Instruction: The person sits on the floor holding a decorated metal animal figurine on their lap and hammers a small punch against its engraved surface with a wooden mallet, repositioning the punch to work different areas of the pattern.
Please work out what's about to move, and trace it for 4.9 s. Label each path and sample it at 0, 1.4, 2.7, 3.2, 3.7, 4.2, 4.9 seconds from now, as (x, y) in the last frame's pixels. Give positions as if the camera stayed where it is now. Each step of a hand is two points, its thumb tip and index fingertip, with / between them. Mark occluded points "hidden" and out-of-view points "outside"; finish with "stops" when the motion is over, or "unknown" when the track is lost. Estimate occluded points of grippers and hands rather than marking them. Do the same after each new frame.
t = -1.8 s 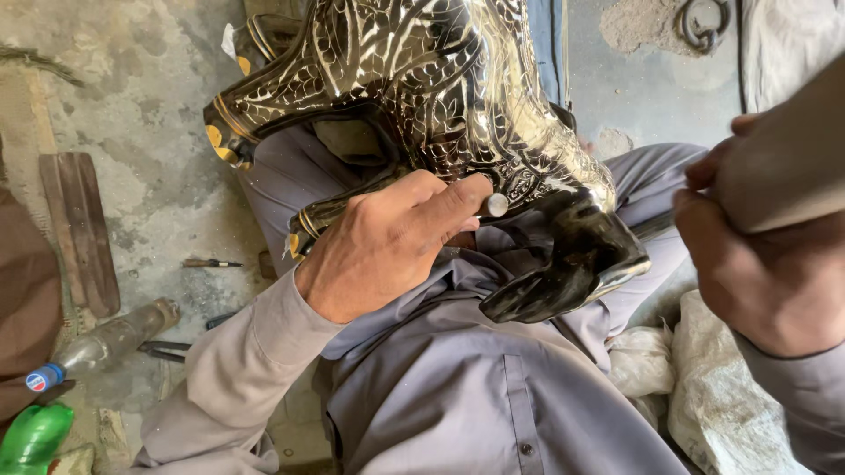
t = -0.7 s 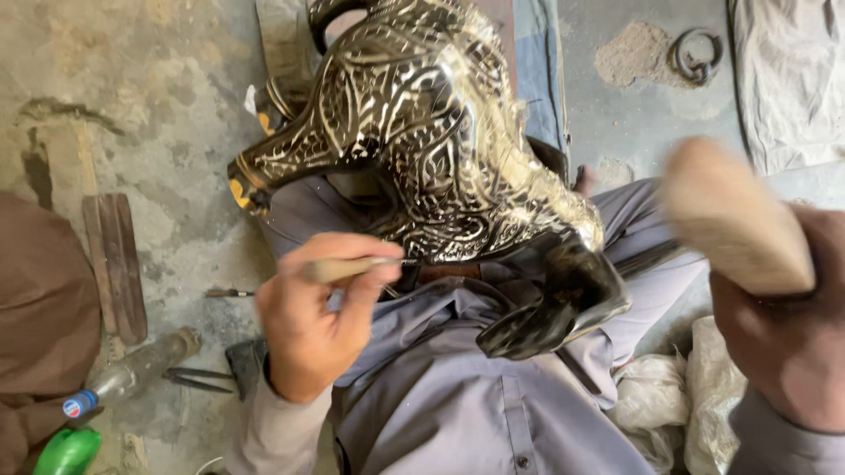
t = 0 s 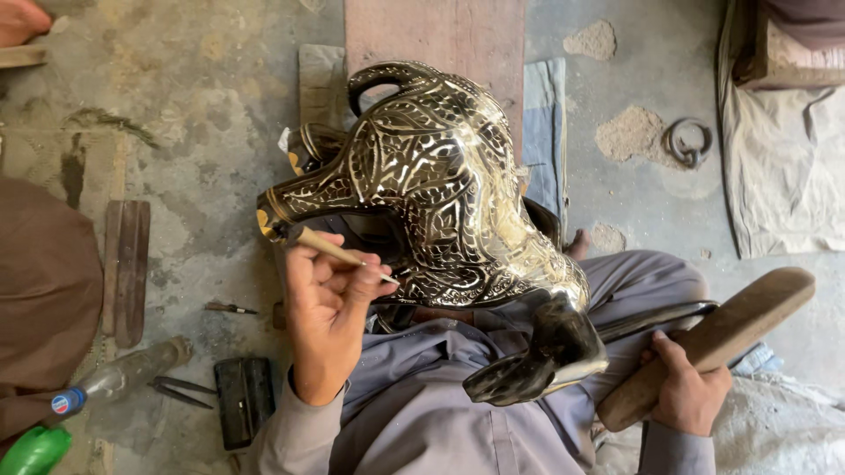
wooden mallet stick: (706, 347) (307, 244) (277, 278) (314, 298) (343, 296) (361, 268) (312, 226)
small wooden-handled punch: (341, 253) (246, 270) (244, 281) (251, 278) (258, 275) stops
left hand: (369, 266)/(341, 240) (260, 288)/(240, 260) (257, 291)/(231, 272) (261, 290)/(229, 265) (269, 285)/(230, 265) (271, 283)/(254, 259) (280, 286)/(264, 272)
right hand: (660, 338)/(668, 340) (355, 276)/(288, 202) (313, 328)/(240, 254) (349, 351)/(306, 260) (394, 344)/(337, 263) (401, 313)/(347, 230) (365, 260)/(310, 196)

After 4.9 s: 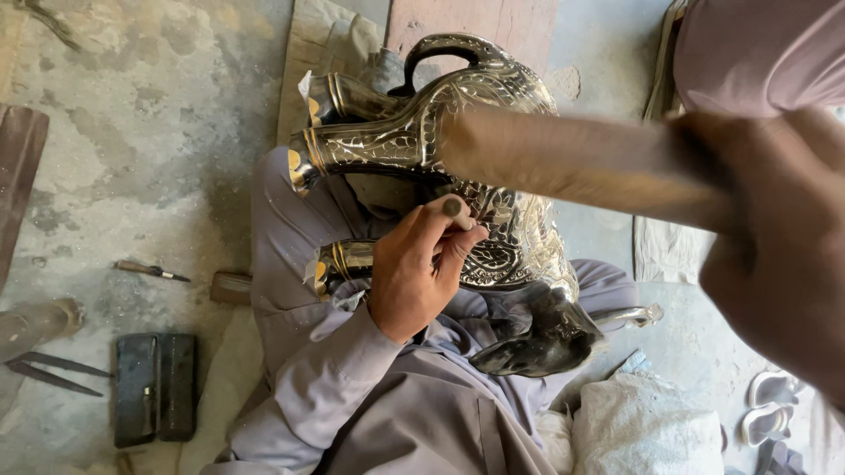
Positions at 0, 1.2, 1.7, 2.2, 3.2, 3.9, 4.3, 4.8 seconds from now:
wooden mallet stick: (621, 165) (606, 192) (609, 190) (636, 201) (619, 193) (650, 236) (665, 235) (707, 209)
small wooden-handled punch: (454, 212) hidden hidden hidden hidden hidden hidden (520, 254)
left hand: (481, 230)/(466, 212) (484, 231)/(476, 221) (476, 230)/(479, 213) (484, 234)/(489, 212) (522, 247)/(505, 244) (503, 248)/(490, 235) (506, 248)/(493, 236) (548, 258)/(537, 249)
right hand: (712, 202)/(682, 130) (730, 247)/(704, 148) (757, 230)/(713, 158) (753, 213)/(744, 138) (764, 240)/(758, 180) (712, 263)/(724, 189) (726, 278)/(747, 182) (790, 236)/(772, 173)

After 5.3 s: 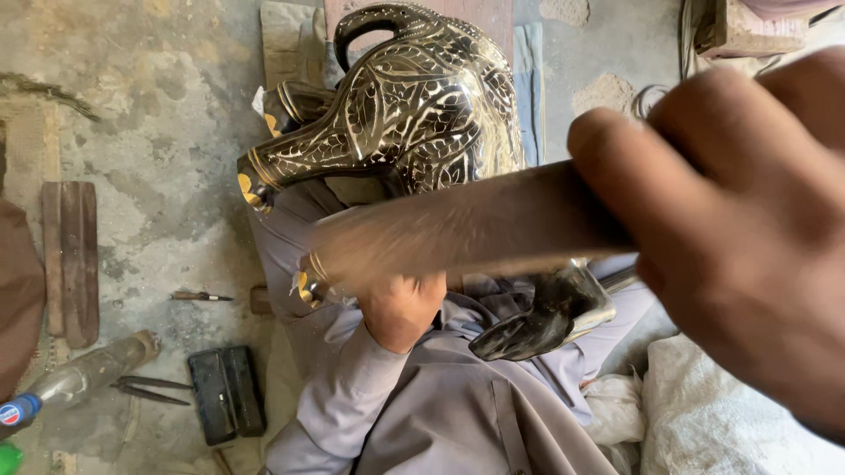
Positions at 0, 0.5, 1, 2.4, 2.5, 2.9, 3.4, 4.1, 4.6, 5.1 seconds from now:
wooden mallet stick: (528, 220) (491, 253) (517, 207) (684, 308) (685, 310) (684, 258) (572, 163) (463, 230) (526, 232) (471, 254)
small wooden-handled punch: hidden hidden hidden (375, 246) (394, 238) (408, 248) (404, 252) hidden hidden hidden
left hand: (434, 250)/(432, 233) (437, 242)/(433, 223) (432, 237)/(428, 220) (407, 251)/(384, 226) (421, 248)/(398, 214) (439, 245)/(414, 220) (431, 241)/(411, 234) (413, 250)/(392, 223) (410, 250)/(398, 223) (420, 257)/(393, 241)
right hand: (652, 226)/(591, 134) (621, 211)/(576, 123) (605, 222)/(569, 126) (639, 342)/(660, 348) (639, 347)/(660, 354) (669, 315)/(722, 263) (631, 153)/(607, 118) (537, 215)/(496, 141) (600, 232)/(539, 167) (550, 232)/(490, 153)

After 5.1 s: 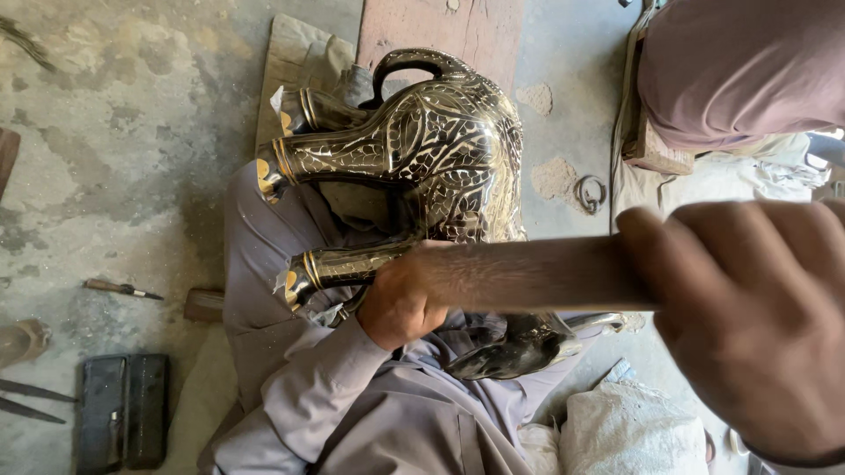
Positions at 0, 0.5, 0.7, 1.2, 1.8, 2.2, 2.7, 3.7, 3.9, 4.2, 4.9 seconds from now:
wooden mallet stick: (574, 273) (568, 238) (559, 219) (512, 271) (486, 324) (461, 328) (469, 298) (485, 231) (488, 237) (487, 250) (472, 289)
small wooden-handled punch: hidden (415, 272) (420, 278) (419, 274) (419, 270) (417, 278) hidden hidden hidden hidden (405, 253)
left hand: (463, 278)/(448, 257) (441, 269)/(420, 258) (445, 270)/(428, 264) (441, 274)/(435, 259) (438, 271)/(433, 264) (450, 290)/(443, 263) (404, 278)/(392, 264) (422, 263)/(418, 240) (423, 264)/(422, 239) (426, 263)/(426, 241) (416, 261)/(427, 246)
right hand: (645, 265)/(631, 191) (637, 237)/(635, 211) (612, 220)/(623, 196) (574, 268)/(552, 215) (578, 270)/(565, 224) (558, 268)/(538, 218) (547, 283)/(544, 231) (565, 223)/(543, 164) (555, 237)/(540, 173) (559, 236)/(540, 174) (566, 239)/(544, 169)

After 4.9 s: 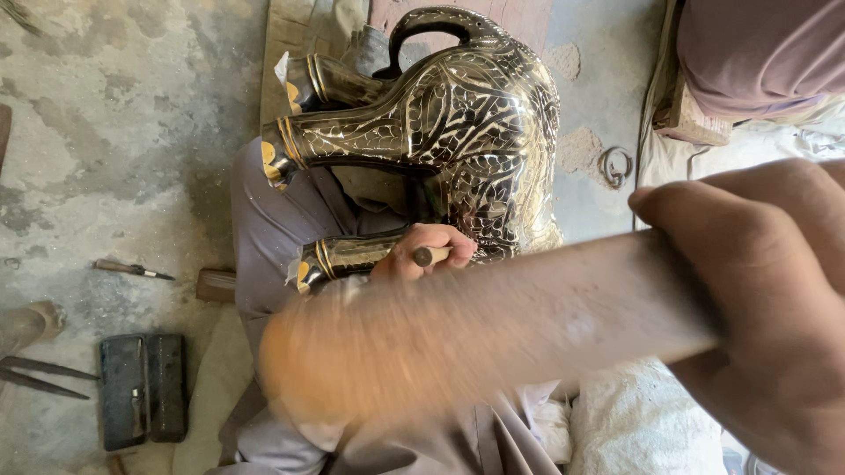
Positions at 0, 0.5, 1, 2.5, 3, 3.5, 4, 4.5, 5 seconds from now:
wooden mallet stick: (528, 321) (544, 284) (592, 347) (756, 304) (700, 318) (688, 309) (689, 303) (685, 312) (732, 299)
small wooden-handled punch: (434, 255) (408, 256) (376, 257) hidden hidden hidden hidden hidden (624, 262)
left hand: (446, 263)/(459, 247) (461, 263)/(450, 244) (419, 265)/(377, 242) (515, 264)/(490, 239) (511, 261)/(487, 237) (511, 260)/(487, 237) (514, 256)/(490, 235) (552, 268)/(530, 238) (604, 277)/(655, 249)
right hand: (644, 264)/(631, 186) (624, 286)/(631, 209) (723, 385)/(740, 282) (797, 299)/outside (785, 336)/(823, 243) (788, 334)/(812, 248) (781, 329)/(801, 253) (775, 356)/(800, 280) (708, 353)/(745, 332)

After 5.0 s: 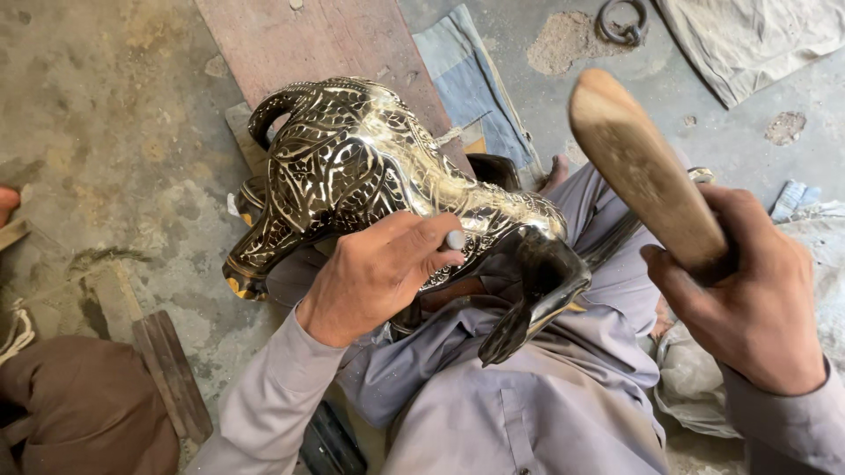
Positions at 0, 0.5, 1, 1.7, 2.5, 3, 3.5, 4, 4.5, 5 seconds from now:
wooden mallet stick: (654, 178) (655, 251) (639, 260) (650, 256) (651, 256) (661, 259) (645, 253) (638, 246) (642, 182) (407, 388)
small wooden-handled punch: (452, 240) (474, 256) (490, 252) (500, 254) hidden hidden (503, 251) (498, 248) (372, 305) (397, 306)
left hand: (455, 256)/(459, 218) (465, 268)/(482, 233) (461, 267)/(489, 236) (464, 268)/(493, 241) (463, 268)/(497, 240) (462, 269)/(492, 242) (457, 262)/(494, 241) (462, 256)/(488, 232) (407, 278)/(369, 279) (419, 274)/(392, 284)
right hand: (654, 252)/(689, 206) (691, 245)/(693, 214) (679, 267)/(695, 233) (679, 266)/(685, 227) (676, 261)/(675, 235) (685, 264)/(689, 228) (672, 266)/(683, 234) (669, 264)/(677, 227) (654, 243)/(695, 178) (512, 329)/(411, 299)

